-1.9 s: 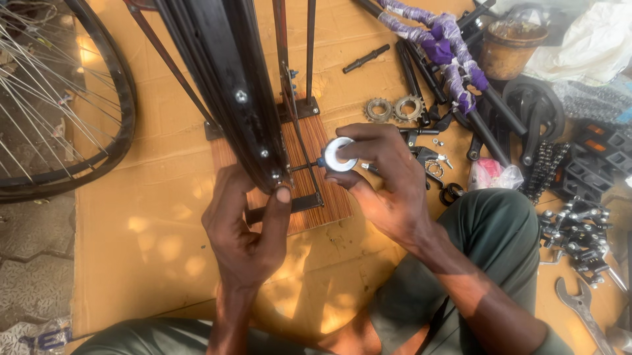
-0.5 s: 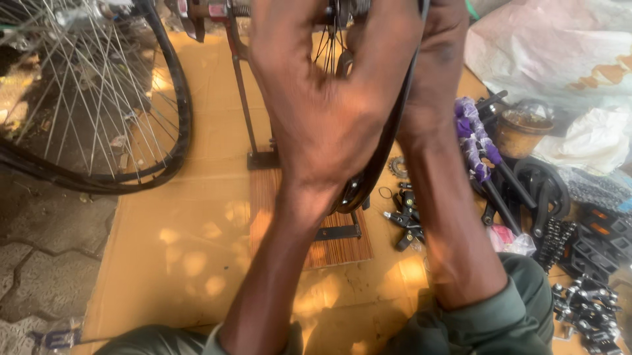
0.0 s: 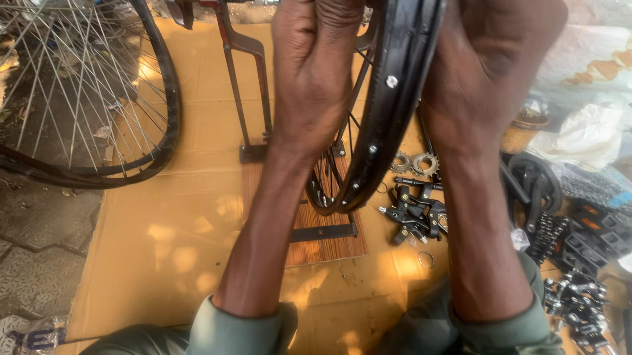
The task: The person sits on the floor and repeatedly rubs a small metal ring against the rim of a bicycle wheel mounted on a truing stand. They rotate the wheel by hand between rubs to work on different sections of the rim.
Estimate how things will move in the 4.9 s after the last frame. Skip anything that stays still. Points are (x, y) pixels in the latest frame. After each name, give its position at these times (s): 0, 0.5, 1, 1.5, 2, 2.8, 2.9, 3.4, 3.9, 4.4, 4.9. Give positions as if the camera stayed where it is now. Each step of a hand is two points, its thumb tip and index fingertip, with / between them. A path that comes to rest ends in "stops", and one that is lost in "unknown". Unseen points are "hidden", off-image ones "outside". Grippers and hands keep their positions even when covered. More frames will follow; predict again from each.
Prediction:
black bicycle wheel with black spokes: (380, 99) (360, 112) (375, 75) (380, 84) (378, 96) (393, 48) (372, 49) (382, 107) (370, 92) (364, 77) (385, 118)
left hand: outside/(373, 25) (323, 8)/outside (381, 101)/(356, 39) (390, 45)/(361, 8) outside/(373, 21) (384, 67)/(373, 18) (392, 33)/(389, 5) outside/(369, 35) outside/(374, 1) (363, 153)/(350, 109) outside
right hand: outside (365, 34)/(393, 11) (374, 79)/(376, 63) (398, 11)/(390, 10) (394, 40)/(397, 37) (375, 67)/(380, 68) (374, 39)/(378, 53) outside/(398, 4) (377, 44)/(394, 47) (379, 104)/(409, 73) (395, 3)/(397, 13)

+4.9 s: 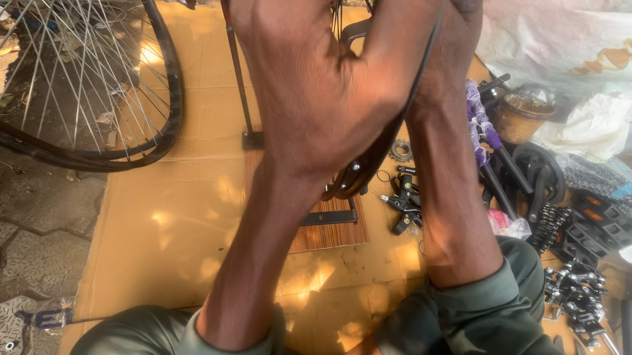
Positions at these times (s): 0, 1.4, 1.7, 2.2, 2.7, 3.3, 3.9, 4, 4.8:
black bicycle wheel with black spokes: (385, 123) (368, 89) (374, 71) (367, 42) (374, 69) (380, 73) (381, 81) (385, 95) (370, 117)
small metal ring spoke wrench: hidden hidden (448, 1) hidden hidden hidden (412, 102) (403, 143) (372, 213)
left hand: outside outside/(370, 11) (374, 125)/(343, 69) outside outside outside/(368, 21) (411, 58)/(378, 39) (392, 144)/(358, 90) (347, 171)/(329, 150)
right hand: outside/(402, 9) (377, 25)/(401, 14) (413, 24)/outside outside outside (409, 11)/outside (393, 116)/(412, 111) (390, 161)/(404, 152) (366, 230)/(375, 223)

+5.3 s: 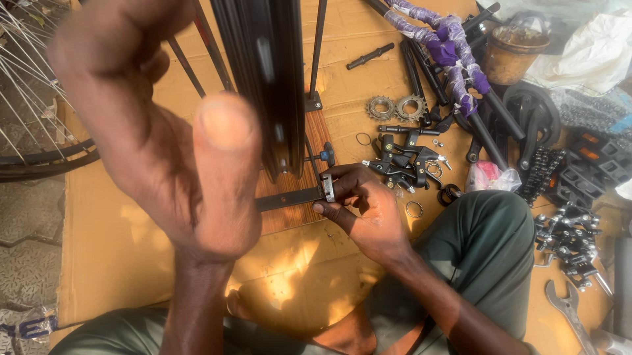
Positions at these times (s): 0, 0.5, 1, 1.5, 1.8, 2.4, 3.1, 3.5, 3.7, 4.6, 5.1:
black bicycle wheel with black spokes: (267, 79) (263, 79) (267, 77) (259, 78) (252, 68) (240, 57) (266, 13) outside outside (248, 10) (254, 5)
small metal ring spoke wrench: (328, 187) (327, 189) (327, 187) (326, 188) (330, 187) (348, 177) (323, 85) hidden hidden hidden outside
left hand: (221, 105)/(202, 89) (280, 132)/(261, 162) (287, 149)/(254, 133) (288, 166)/(279, 162) (283, 172)/(279, 162) (277, 134)/(296, 133) (203, 111)/(229, 70) (254, 12)/outside unknown
right hand: (320, 209)/(331, 198) (320, 210)/(332, 200) (322, 210)/(334, 197) (321, 209)/(331, 198) (325, 208)/(335, 199) (341, 199)/(351, 188) (308, 122)/(322, 53) outside outside outside outside

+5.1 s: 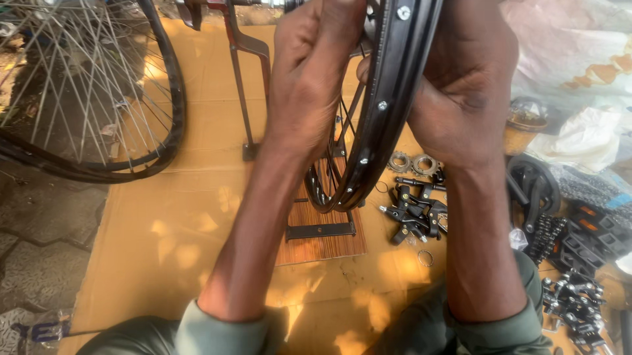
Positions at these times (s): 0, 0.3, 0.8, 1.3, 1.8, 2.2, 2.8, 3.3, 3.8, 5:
black bicycle wheel with black spokes: (373, 104) (357, 99) (368, 75) (342, 70) (365, 104) (358, 104) (355, 83) (363, 78) (353, 106) (339, 132)
small metal ring spoke wrench: (369, 26) (353, 19) hidden hidden hidden hidden (344, 76) (354, 24) (350, 55) (362, 266)
left hand: (339, 3)/(367, 54) (307, 103)/(302, 77) (379, 78)/(361, 56) (400, 9)/(375, 24) (328, 10)/(341, 48) outside/(350, 20) (356, 148)/(335, 93) (377, 76)/(330, 12) (345, 20)/(364, 42) (269, 160)/(298, 170)
right hand: (371, 48)/(392, 1) (359, 60)/(362, 24) (416, 9)/outside outside outside (364, 28)/(382, 22) (350, 104)/(361, 73) (349, 44)/(376, 4) (348, 83)/(374, 74) (360, 280)/(361, 271)

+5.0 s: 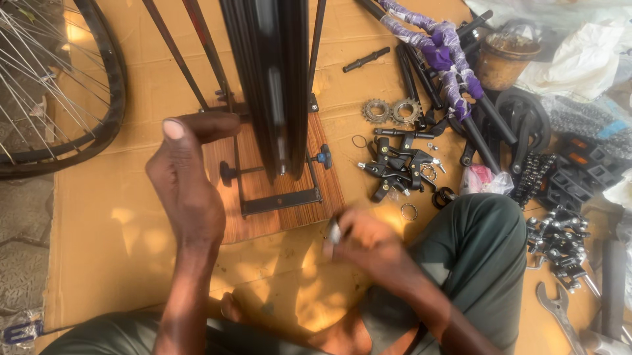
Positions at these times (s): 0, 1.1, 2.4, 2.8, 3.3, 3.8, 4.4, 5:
black bicycle wheel with black spokes: (271, 79) (278, 87) (274, 80) (265, 81) (259, 68) (276, 73) (266, 7) (284, 17)
small metal ring spoke wrench: (334, 235) (346, 237) (345, 240) (355, 225) (365, 160) (350, 146) hidden hidden
left hand: (170, 129)/(229, 135) (296, 173)/(273, 172) (301, 176)/(298, 166) (301, 184)/(298, 173) (307, 182)/(294, 163) (299, 173)/(289, 161) (284, 15)/outside outside
right hand: (333, 250)/(333, 240) (339, 242)/(343, 246) (337, 247)/(343, 249) (353, 237)/(354, 234) (355, 184)/(375, 141) (340, 169)/(362, 126) outside outside

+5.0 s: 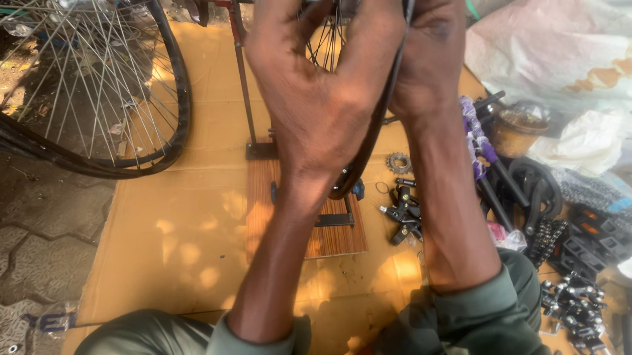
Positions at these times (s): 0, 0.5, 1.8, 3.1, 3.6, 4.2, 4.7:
black bicycle wheel with black spokes: (365, 89) (366, 77) (368, 108) (350, 67) (354, 88) (351, 92) (344, 81)
small metal ring spoke wrench: hidden hidden hidden hidden (347, 8) (350, 23) hidden
left hand: (376, 13)/(366, 21) outside (389, 0)/outside (368, 46)/outside (374, 17)/outside outside/(377, 26) (345, 144)/(329, 94)
right hand: outside (374, 2)/outside (371, 22)/outside (367, 39)/(362, 35) (362, 7)/outside (366, 41)/(371, 29) (355, 124)/(361, 97)

